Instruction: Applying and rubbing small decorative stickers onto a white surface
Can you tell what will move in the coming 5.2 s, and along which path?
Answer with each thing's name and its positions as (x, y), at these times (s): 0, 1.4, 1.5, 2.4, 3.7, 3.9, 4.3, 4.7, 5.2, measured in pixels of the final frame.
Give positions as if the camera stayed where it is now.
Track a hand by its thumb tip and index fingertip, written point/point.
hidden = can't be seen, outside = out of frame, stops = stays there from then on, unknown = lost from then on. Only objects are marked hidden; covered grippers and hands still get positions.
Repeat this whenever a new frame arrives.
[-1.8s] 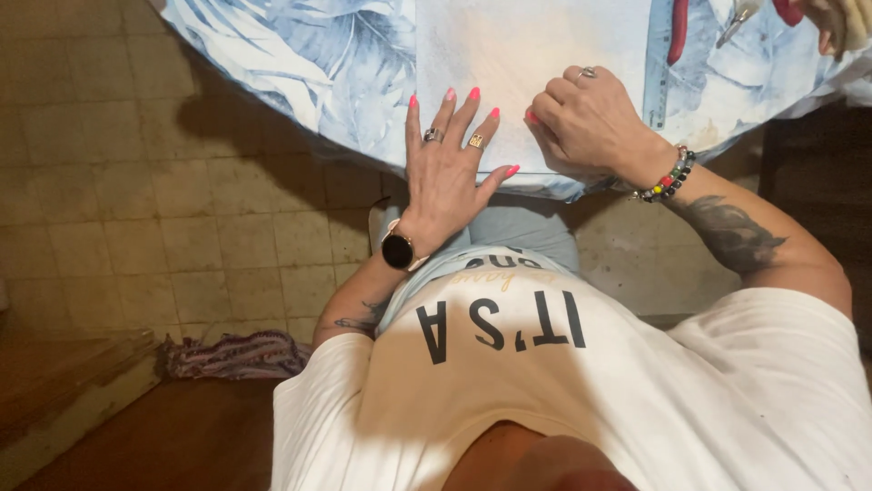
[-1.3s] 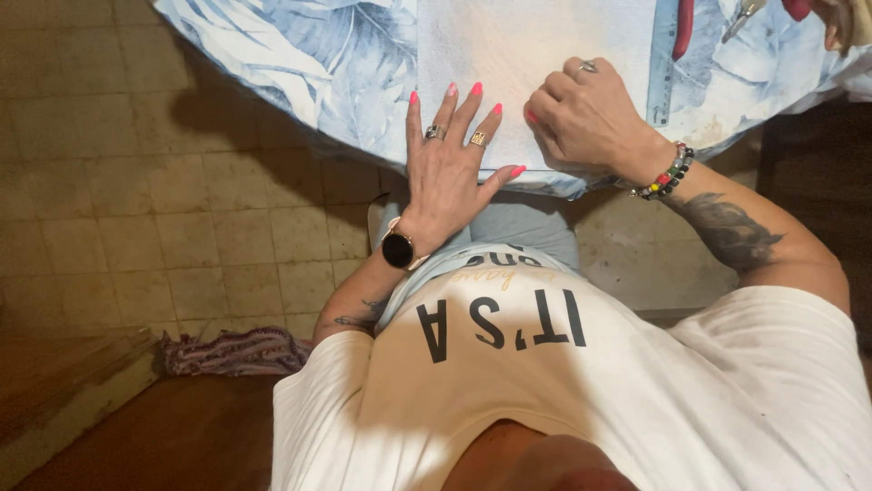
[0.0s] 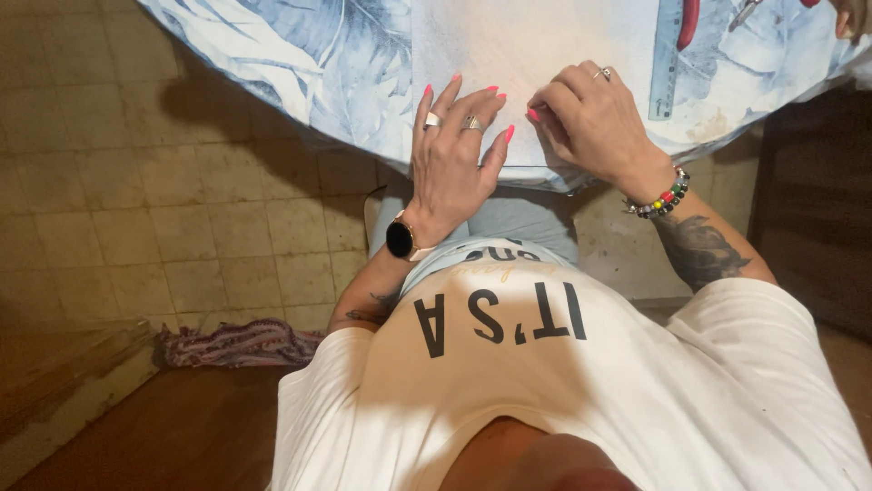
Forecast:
small dark purple piece: hidden (527, 91) (526, 92) (519, 101) (515, 104) (515, 105) (515, 108) stops
left hand: (505, 130)/(501, 110) (516, 108)/(517, 85) (516, 108)/(517, 84) (516, 110)/(518, 93) (511, 113)/(513, 100) (511, 115)/(514, 96) (509, 117)/(512, 97) stops
right hand: (533, 110)/(540, 103) (541, 91)/(532, 81) (540, 91)/(532, 80) (524, 93)/(548, 86) (522, 99)/(514, 118) (522, 99)/(513, 120) (522, 102)/(510, 121) (518, 104)/(510, 122) (517, 104)/(515, 128)

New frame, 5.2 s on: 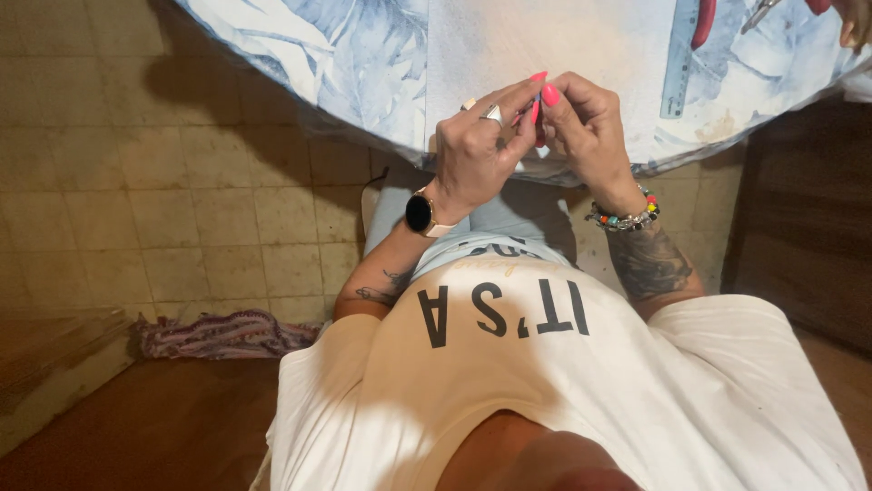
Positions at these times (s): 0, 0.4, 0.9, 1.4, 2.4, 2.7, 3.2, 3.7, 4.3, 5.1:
small dark purple piece: (538, 98) (536, 99) (536, 100) (540, 94) hidden hidden hidden hidden (606, 25) (587, 34)
left hand: (528, 107)/(540, 86) (529, 108)/(538, 85) (531, 110)/(539, 83) (529, 109)/(526, 72) (539, 157)/(528, 98) (537, 160)/(527, 99) (542, 163)/(529, 97) (541, 169)/(529, 97) (574, 54)/(589, 10) (578, 48)/(585, 31)
right hand: (545, 90)/(538, 116) (542, 92)/(535, 114) (543, 91)/(537, 114) (544, 89)/(540, 110) (548, 96)/(565, 93) outside/(510, 4) (532, 72)/(545, 70) (569, 111)/(583, 102) (617, 16)/(607, 49) (595, 27)/(584, 61)

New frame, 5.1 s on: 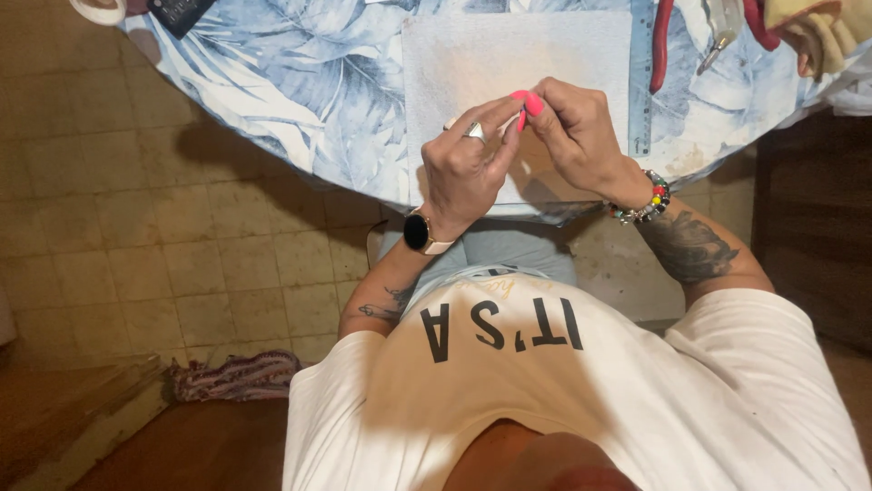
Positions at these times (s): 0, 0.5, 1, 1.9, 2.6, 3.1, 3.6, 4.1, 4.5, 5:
small dark purple piece: (525, 105) (525, 112) hidden hidden hidden hidden hidden hidden (531, 127) (525, 134)
left hand: (518, 118)/(520, 105) (509, 130)/(510, 103) (511, 197)/(493, 153) (514, 208)/(494, 154) (517, 210)/(495, 153) (518, 212)/(494, 152) (516, 212)/(495, 152) (519, 198)/(492, 147) (513, 153)/(512, 115) (517, 159)/(517, 122)
right hand: (530, 100)/(530, 124) (528, 106)/(527, 127) (458, 91)/(478, 107) (478, 128)/(491, 125) (459, 91)/(478, 96) (556, 128)/(570, 123) (468, 73)/(487, 83) (577, 105)/(588, 107) (534, 120)/(535, 140) (527, 121)/(525, 136)

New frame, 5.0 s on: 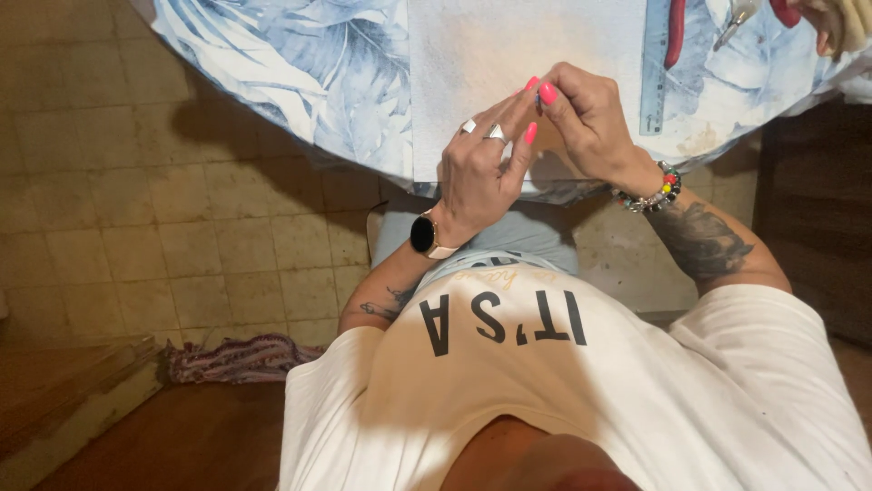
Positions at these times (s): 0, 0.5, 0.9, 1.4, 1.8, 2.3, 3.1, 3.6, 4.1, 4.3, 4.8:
left hand: (531, 127)/(533, 87) (526, 132)/(525, 89) (530, 135)/(521, 88) (531, 137)/(518, 90) (534, 145)/(510, 93) (521, 186)/(503, 125) (525, 192)/(504, 126) (529, 196)/(505, 124) (527, 198)/(508, 123) (530, 198)/(507, 121) (523, 133)/(525, 87)
right hand: (543, 87)/(539, 105) (535, 86)/(526, 106) (533, 87)/(529, 106) (532, 83)/(527, 105) (530, 88)/(532, 108) (495, 88)/(514, 98) (491, 66)/(512, 70) (548, 135)/(570, 130) (487, 62)/(507, 63) (582, 111)/(593, 121) (545, 103)/(545, 123)

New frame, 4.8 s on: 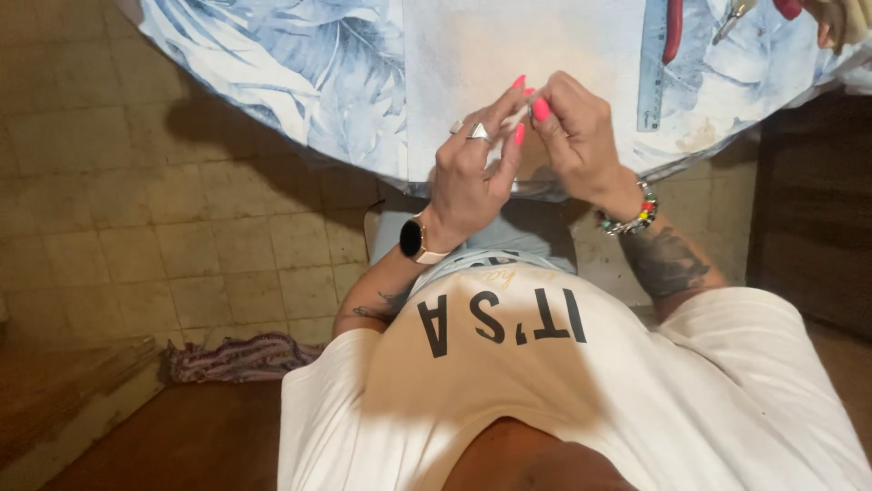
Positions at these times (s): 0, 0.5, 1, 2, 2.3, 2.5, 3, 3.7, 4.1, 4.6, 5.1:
small dark purple piece: (531, 104) (530, 117) (526, 122) (517, 124) hidden hidden hidden hidden hidden (522, 110) (526, 114)
left hand: (518, 132)/(519, 86) (515, 132)/(523, 126) (518, 135)/(523, 111) (514, 135)/(514, 113) (516, 158)/(504, 121) (518, 172)/(501, 127) (519, 178)/(500, 126) (520, 184)/(499, 126) (521, 146)/(503, 99) (515, 124)/(525, 91) (514, 179)/(500, 124)
right hand: (540, 101)/(541, 121) (537, 107)/(532, 128) (532, 113)/(530, 131) (522, 115)/(520, 133) (547, 112)/(564, 120) (529, 103)/(549, 113) (517, 97)/(533, 100) (513, 103)/(521, 98) (561, 70)/(566, 82) (532, 100)/(529, 121) (537, 103)/(551, 109)

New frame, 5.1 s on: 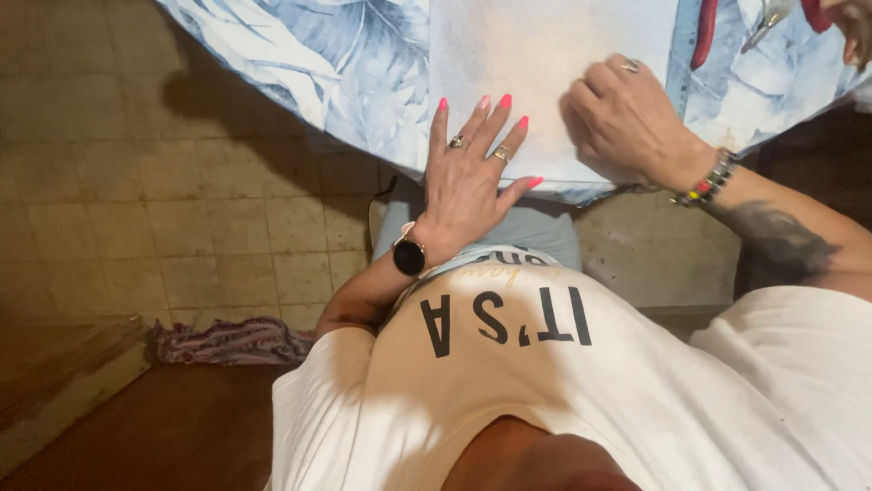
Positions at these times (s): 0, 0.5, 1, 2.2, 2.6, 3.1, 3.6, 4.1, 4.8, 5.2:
left hand: (537, 179)/(526, 122) (540, 189)/(527, 121) (551, 143)/(564, 105) (546, 141)/(557, 114) (544, 143)/(552, 115) (535, 168)/(527, 135) (542, 181)/(526, 132) (543, 185)/(527, 132) (547, 141)/(558, 105) (557, 135)/(569, 103)
right hand: (566, 103)/(579, 110) (523, 100)/(551, 92) (578, 117)/(563, 131) (568, 120)/(558, 138) (561, 121)/(550, 138) (548, 112)/(565, 118) (539, 108)/(560, 107) (488, 44)/(505, 50) (573, 115)/(559, 129) (576, 112)/(563, 125)

